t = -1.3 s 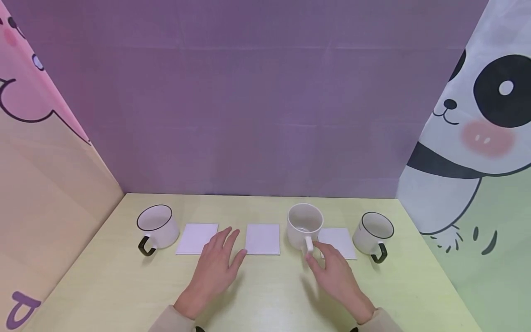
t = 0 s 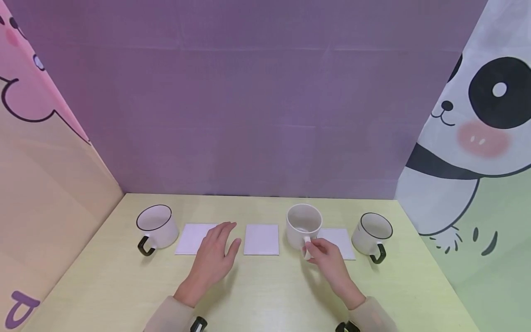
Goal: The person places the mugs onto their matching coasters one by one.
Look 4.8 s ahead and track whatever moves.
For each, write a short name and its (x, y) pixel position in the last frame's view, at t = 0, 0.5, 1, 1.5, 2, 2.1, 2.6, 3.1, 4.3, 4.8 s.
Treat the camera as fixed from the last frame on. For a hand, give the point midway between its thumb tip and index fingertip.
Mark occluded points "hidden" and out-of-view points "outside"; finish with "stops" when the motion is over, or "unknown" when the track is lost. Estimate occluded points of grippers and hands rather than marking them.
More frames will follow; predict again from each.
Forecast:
left hand: (230, 229) (232, 227) (233, 227) (235, 227) (236, 227) (237, 228) (239, 230) (243, 232) (243, 235) (243, 238)

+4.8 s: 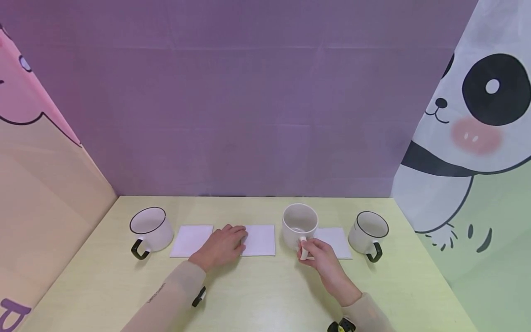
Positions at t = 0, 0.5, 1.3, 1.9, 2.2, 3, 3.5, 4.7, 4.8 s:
all-white mug with white handle: (300, 227) (299, 227) (298, 227) (300, 222) (301, 221) (295, 221) (292, 220) (278, 219) (276, 219)
right hand: (292, 242) (291, 243) (288, 243) (289, 237) (289, 235) (284, 235) (280, 234) (265, 233) (264, 234)

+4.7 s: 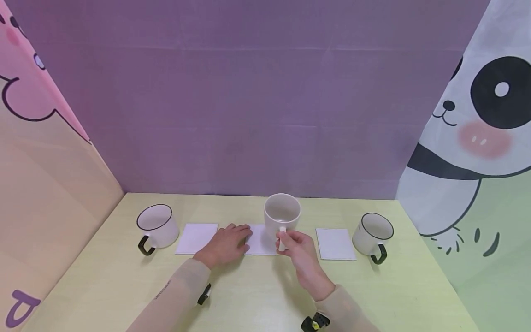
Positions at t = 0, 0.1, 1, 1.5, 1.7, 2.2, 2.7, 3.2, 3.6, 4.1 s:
all-white mug with white handle: (282, 219) (281, 219) (274, 220) (272, 221) (272, 221) (269, 221) (267, 220) (265, 221) (263, 223) (263, 225)
right hand: (270, 232) (269, 233) (262, 233) (260, 234) (260, 233) (257, 232) (255, 231) (253, 232) (250, 238) (250, 240)

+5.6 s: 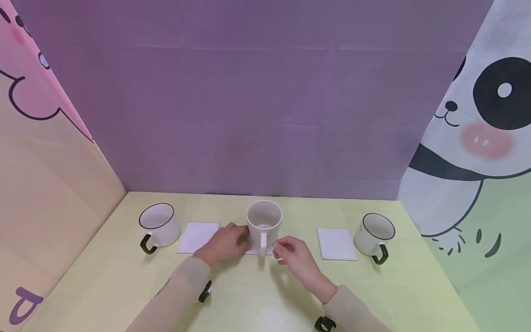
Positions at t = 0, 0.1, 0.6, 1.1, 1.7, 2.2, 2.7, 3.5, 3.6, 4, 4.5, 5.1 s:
right hand: (266, 243) (268, 244) (274, 248) (285, 248) (298, 244) (304, 242) (313, 240) (325, 237) (326, 237) (332, 238) (344, 238) (357, 236)

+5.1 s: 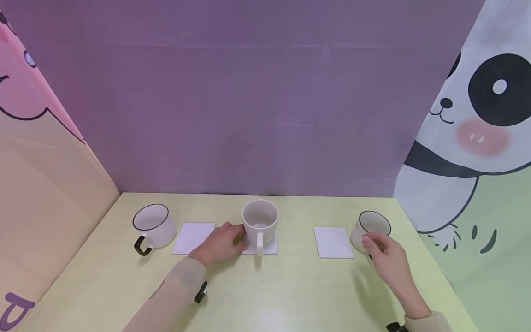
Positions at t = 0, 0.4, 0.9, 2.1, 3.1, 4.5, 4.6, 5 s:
left hand: (241, 238) (241, 238) (241, 238) (241, 238) (242, 236) (234, 227) (232, 225) (227, 213)
right hand: (354, 235) (363, 235) (374, 237) (371, 244) (365, 245) stops

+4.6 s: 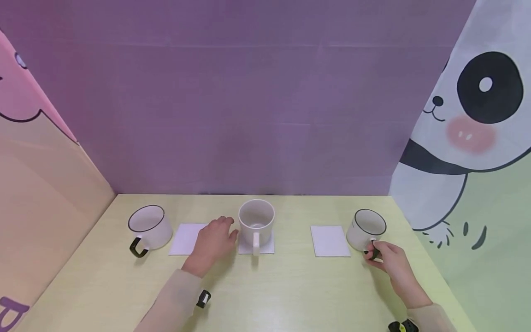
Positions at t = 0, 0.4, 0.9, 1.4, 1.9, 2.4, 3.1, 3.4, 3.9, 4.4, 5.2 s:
left hand: (229, 225) (223, 213) (230, 206) (244, 207) (268, 219) (279, 228) (293, 234) (294, 237) (299, 236) (300, 234) (304, 234)

